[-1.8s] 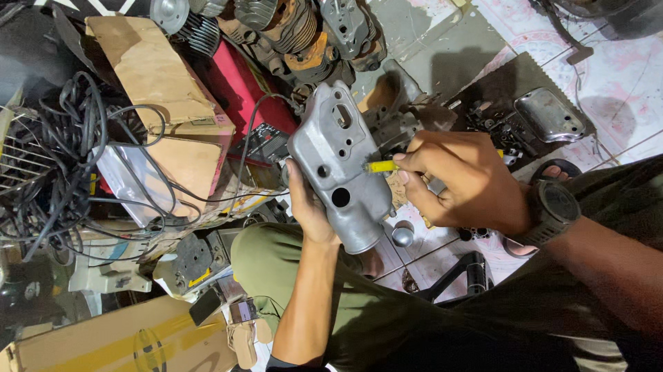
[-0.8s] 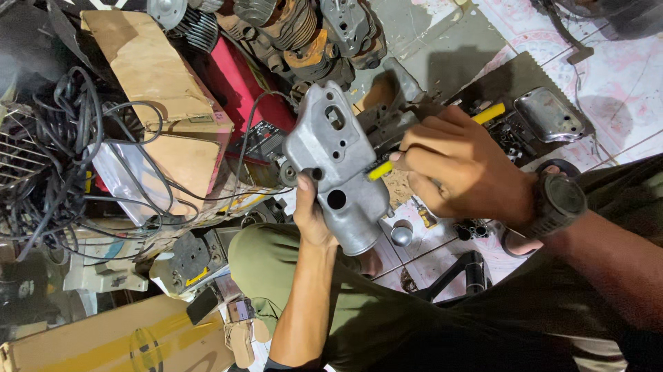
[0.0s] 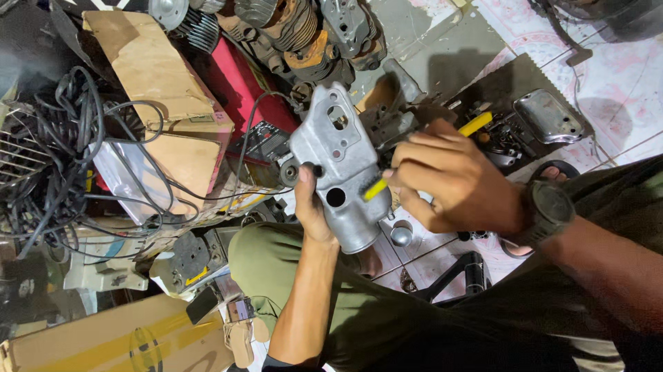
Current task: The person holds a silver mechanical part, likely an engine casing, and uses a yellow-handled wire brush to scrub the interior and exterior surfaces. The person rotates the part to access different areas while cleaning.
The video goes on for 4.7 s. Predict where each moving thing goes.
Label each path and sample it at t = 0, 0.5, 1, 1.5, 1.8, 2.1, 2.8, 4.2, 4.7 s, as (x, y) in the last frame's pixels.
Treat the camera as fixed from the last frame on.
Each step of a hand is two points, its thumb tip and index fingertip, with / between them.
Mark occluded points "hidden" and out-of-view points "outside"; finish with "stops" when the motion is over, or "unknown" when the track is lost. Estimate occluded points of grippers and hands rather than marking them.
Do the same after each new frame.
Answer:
yellow-handled wire brush: (428, 156) (428, 157) (434, 149) (433, 153) (434, 148) (432, 155) (432, 159) (416, 171) (426, 160)
left hand: (303, 176)/(344, 138) (298, 178)/(333, 142) (297, 176)/(327, 142) (295, 176)/(324, 141) (294, 176)/(323, 139) (294, 177)/(324, 143) (316, 170)/(340, 147) (331, 170)/(340, 143) (327, 168)/(344, 145)
right hand: (388, 184)/(406, 192) (387, 185)/(408, 196) (405, 172)/(415, 185) (401, 175)/(412, 188) (401, 176)/(411, 188) (405, 173)/(407, 189) (386, 181)/(404, 197) (383, 188)/(408, 210) (392, 182)/(407, 201)

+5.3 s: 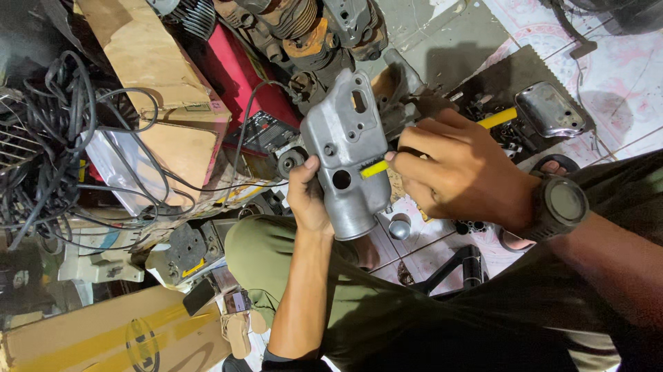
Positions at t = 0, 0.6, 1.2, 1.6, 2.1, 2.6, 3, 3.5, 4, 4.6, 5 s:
silver metal engine casing: (346, 151) (351, 138) (346, 138) (347, 138) (344, 138) stops
yellow-handled wire brush: (438, 143) (440, 153) (434, 161) (437, 149) (434, 161) (435, 158) (433, 159) (424, 161) (432, 150) (430, 153) (428, 159)
left hand: (313, 167)/(331, 152) (336, 163)/(334, 131) (330, 162)/(320, 122) (332, 162)/(321, 121) (328, 164)/(315, 122) (328, 162)/(317, 121) (323, 162)/(317, 123) (317, 159)/(317, 123) (316, 159)/(318, 125) (320, 161)/(321, 125) (322, 162)/(321, 126)
right hand: (414, 159)/(410, 173) (392, 171)/(407, 187) (389, 182)/(401, 192) (389, 178)/(400, 173) (398, 181)/(406, 196) (397, 180)/(405, 196) (386, 186)/(404, 196) (398, 182)/(406, 202) (400, 178)/(407, 192) (391, 183)/(405, 196) (392, 188)/(404, 202)

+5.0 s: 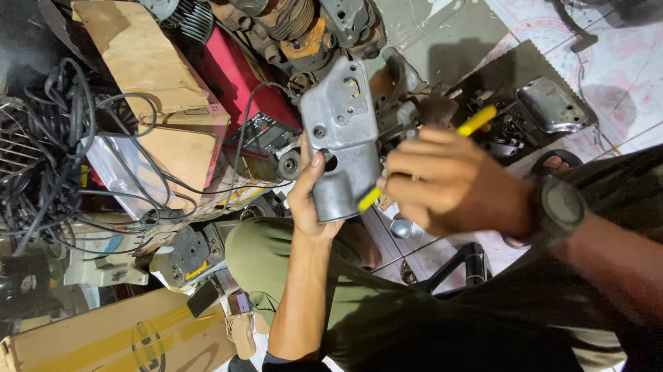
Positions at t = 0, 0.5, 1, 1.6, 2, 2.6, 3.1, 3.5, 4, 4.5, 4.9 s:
silver metal engine casing: (340, 137) (341, 137) (317, 131) (307, 131) (310, 133) (298, 134) (314, 132) (302, 133) (302, 134) (314, 134) (306, 132)
yellow-handled wire brush: (427, 158) (434, 172) (399, 207) (394, 210) (393, 208) (392, 213) (391, 206) (390, 214) (389, 210) stops
left hand: (320, 163)/(319, 127) (325, 163)/(319, 125) (305, 169)/(283, 123) (291, 169)/(259, 130) (299, 171)/(268, 132) (279, 172)/(261, 132) (290, 164)/(272, 127) (283, 172)/(270, 131) (284, 172)/(274, 131) (294, 167)/(278, 129) (287, 169)/(281, 131)
right hand: (390, 189)/(403, 202) (406, 180)/(411, 195) (378, 196)/(392, 208) (378, 208)/(380, 209) (375, 208)/(373, 205) (373, 213)/(371, 213) (372, 205)/(373, 210) (372, 211)/(373, 217) (370, 209)/(372, 217) (369, 204)/(372, 210) (373, 208)/(376, 214)

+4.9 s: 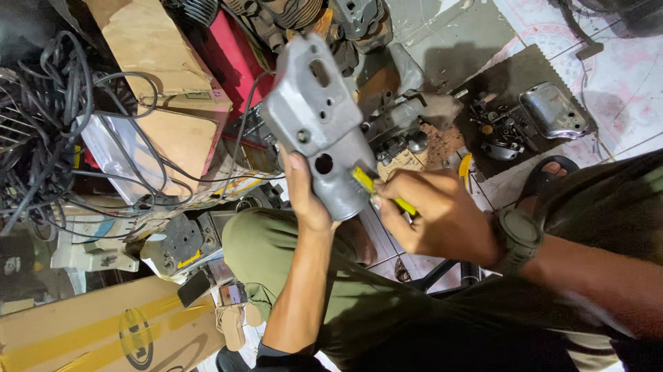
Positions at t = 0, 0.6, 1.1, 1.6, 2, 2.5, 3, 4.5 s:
silver metal engine casing: (316, 122) (330, 126) (315, 121) (317, 122) (323, 124) (312, 121) stops
left hand: (295, 159)/(289, 119) (318, 155)/(298, 120) (296, 157)/(279, 120) (297, 159)/(278, 125) (305, 158)/(279, 127) (294, 156)/(268, 123) (299, 156)/(271, 129) (302, 158)/(271, 131)

